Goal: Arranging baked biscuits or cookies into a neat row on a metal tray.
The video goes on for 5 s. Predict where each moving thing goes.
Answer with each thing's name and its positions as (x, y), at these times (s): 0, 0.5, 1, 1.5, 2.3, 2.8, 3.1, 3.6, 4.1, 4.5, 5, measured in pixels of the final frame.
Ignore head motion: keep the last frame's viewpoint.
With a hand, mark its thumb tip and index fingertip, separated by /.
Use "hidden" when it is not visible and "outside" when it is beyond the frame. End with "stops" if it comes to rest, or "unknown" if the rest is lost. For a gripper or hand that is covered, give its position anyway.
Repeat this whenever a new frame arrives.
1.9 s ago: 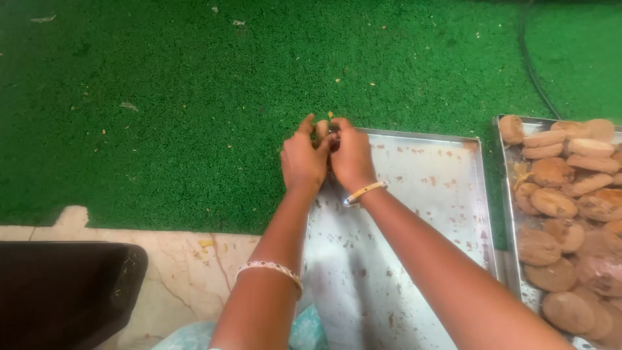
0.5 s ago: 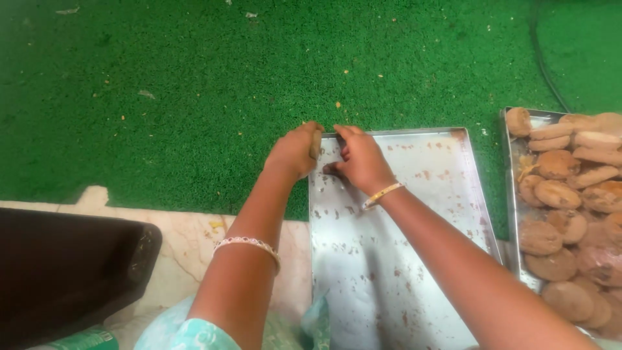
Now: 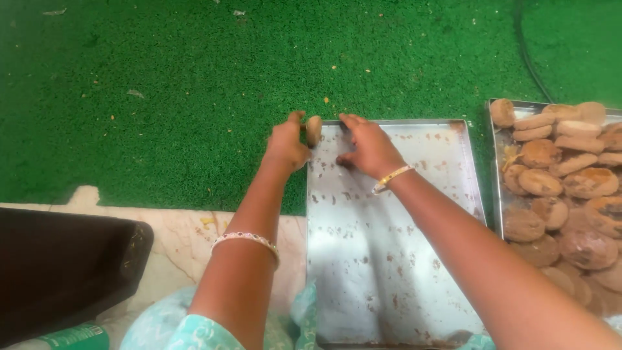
round brown biscuit: (539, 183) (539, 183) hidden hidden (528, 174) (412, 170) (372, 159) (334, 147) (333, 145) (330, 136) (333, 134)
left hand: (312, 158)/(301, 112) (311, 135)/(292, 94) (468, 133)/(472, 99) (534, 196)/(508, 169) (468, 132)/(458, 128) (352, 158)/(331, 110) (321, 149)/(331, 112) (321, 142)/(332, 115) (326, 151)/(335, 102) (326, 135)/(335, 104) (330, 129)/(336, 101)
right hand: (339, 163)/(342, 114) (367, 148)/(361, 113) (499, 149)/(504, 130) (538, 188)/(522, 168) (478, 161)/(481, 150) (403, 157)/(400, 142) (373, 165)/(371, 132) (353, 155)/(337, 135) (352, 150)/(337, 130) (352, 142)/(337, 113) (349, 141)/(338, 125)

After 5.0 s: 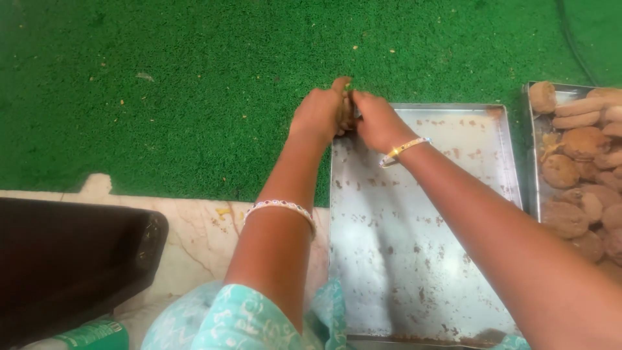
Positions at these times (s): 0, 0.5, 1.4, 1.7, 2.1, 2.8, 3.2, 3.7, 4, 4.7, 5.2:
round brown biscuit: (346, 112) (349, 115) (356, 121) (356, 121) (356, 116) (345, 111) (344, 110) (344, 107) stops
round brown biscuit: (542, 97) (542, 97) (542, 97) (542, 97) (542, 97) (542, 97) (542, 97) (542, 97) (542, 97) (542, 97) (534, 80)
left hand: (341, 108)/(348, 79) (347, 130)/(355, 83) (327, 112)/(336, 102) (328, 113)/(340, 104) (326, 115)/(334, 107) (335, 115)/(339, 106) (336, 119)/(340, 113) (342, 119)/(341, 91) (338, 120)/(347, 71) (457, 130)/(477, 78) (517, 112)/(527, 70)
right hand: (361, 121)/(350, 104) (360, 130)/(380, 88) (379, 159)/(382, 124) (353, 144)/(373, 99) (366, 128)/(375, 114) (355, 117)/(347, 91) (357, 115)/(348, 90) (347, 115)/(348, 90) (358, 122)/(369, 91) (479, 117)/(486, 98) (528, 88)/(528, 74)

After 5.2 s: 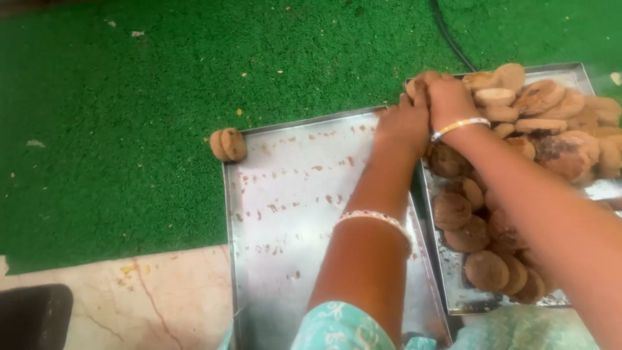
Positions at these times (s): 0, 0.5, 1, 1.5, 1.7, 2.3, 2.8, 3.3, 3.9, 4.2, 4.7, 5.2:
round brown biscuit: (415, 89) (421, 94) (416, 91) (308, 164) (289, 180) (263, 167) (256, 162) (262, 154) (267, 153) (258, 153) (243, 152) (243, 152)
left hand: (418, 119)/(417, 78) (420, 129)/(412, 81) (402, 112)/(409, 70) (306, 157)/(315, 125) (270, 187)/(266, 114) (257, 163)/(265, 135) (269, 164)/(265, 132) (271, 155)/(268, 126) (268, 155)/(264, 115) (274, 164)/(270, 111) (371, 156)/(378, 124) (439, 121)/(423, 115)
right hand: (422, 94)/(420, 81) (422, 105)/(416, 77) (403, 103)/(416, 57) (318, 173)/(322, 116) (308, 184)/(299, 150) (289, 169)/(277, 134) (280, 167)/(268, 144) (290, 159)/(273, 133) (280, 158)/(271, 125) (281, 158)/(285, 121) (411, 126)/(402, 109) (444, 108)/(443, 97)

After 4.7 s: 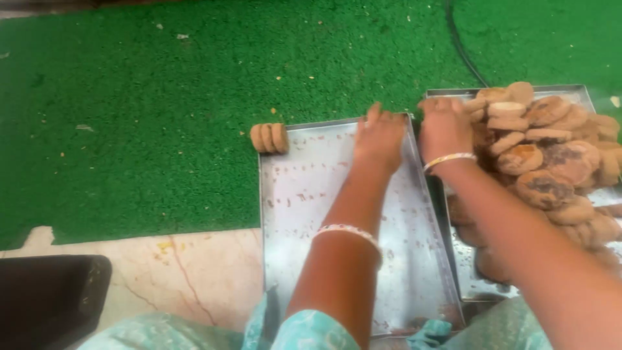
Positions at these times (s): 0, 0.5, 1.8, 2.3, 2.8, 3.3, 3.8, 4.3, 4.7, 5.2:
round brown biscuit: (473, 105) (455, 109) (330, 151) (304, 151) (302, 150) (303, 147) (307, 145) (297, 143) (289, 140) (289, 140)
left hand: (390, 148)/(397, 119) (453, 119)/(438, 114) (310, 145)/(300, 121) (306, 155)/(295, 130) (308, 149)/(302, 132) (304, 146)/(305, 129) (303, 143)/(304, 127) (315, 163)/(306, 106) (360, 150)/(365, 97) (456, 125)/(453, 107)
right hand: (428, 122)/(420, 106) (457, 108)/(457, 98) (330, 140)/(335, 138) (310, 146)/(313, 130) (316, 139)/(310, 126) (310, 132)/(314, 131) (313, 132)/(316, 129) (345, 119)/(349, 119) (455, 123)/(452, 104) (466, 114)/(460, 115)

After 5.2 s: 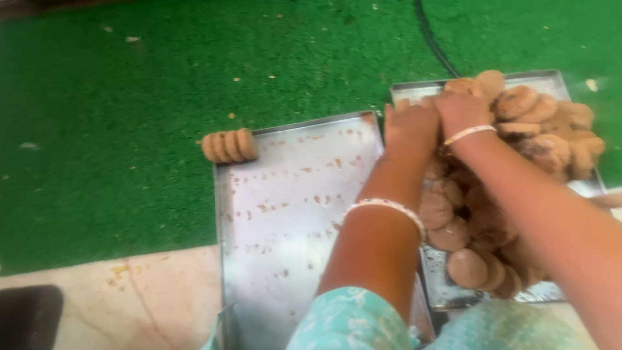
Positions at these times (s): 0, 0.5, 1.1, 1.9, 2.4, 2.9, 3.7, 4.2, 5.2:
round brown biscuit: hidden hidden (313, 148) (265, 154) (273, 146) (275, 143) (265, 146) (258, 148) (258, 148)
pale round biscuit: (478, 109) (478, 109) (478, 109) (478, 109) (478, 109) (478, 109) (478, 109) (478, 109) (450, 100)
left hand: (430, 121)/(426, 102) (423, 132)/(418, 82) (293, 144)/(300, 126) (275, 158)/(274, 131) (282, 153)/(282, 125) (292, 154)/(282, 130) (305, 158)/(276, 111) (400, 123)/(402, 104) (443, 114)/(448, 78)
right hand: (441, 109)/(436, 110) (436, 103)/(437, 93) (330, 143)/(320, 132) (285, 146)/(285, 134) (291, 145)/(284, 128) (288, 139)/(292, 130) (301, 126)/(315, 137) (413, 115)/(408, 111) (451, 97)/(458, 81)

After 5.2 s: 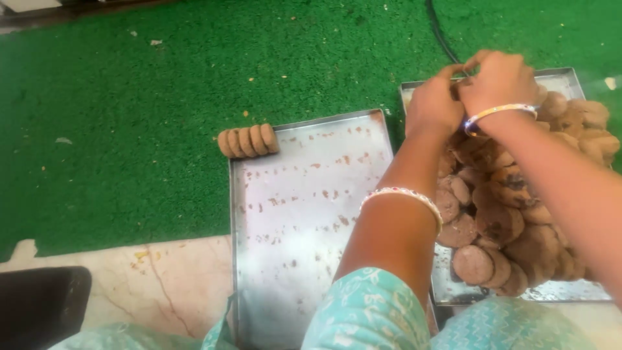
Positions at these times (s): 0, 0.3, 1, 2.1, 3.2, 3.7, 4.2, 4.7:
pale round biscuit: (459, 89) (405, 95) (319, 143) (283, 134) (276, 132) stops
round golden-brown biscuit: (473, 87) (473, 87) (473, 87) (473, 87) (473, 87) (468, 81) (462, 76) (457, 70)
left hand: (453, 105)/(460, 69) (419, 105)/(405, 75) (326, 149)/(330, 120) (297, 136)/(297, 129) (349, 142)/(324, 78) (448, 100)/(445, 86) (452, 96)/(452, 81) (444, 94)/(461, 57)
right hand: (462, 87)/(470, 72) (416, 86)/(419, 81) (330, 138)/(344, 151) (319, 137)/(306, 117) (369, 120)/(377, 93) (465, 78)/(463, 76) (459, 78)/(463, 70) (453, 77)/(461, 74)

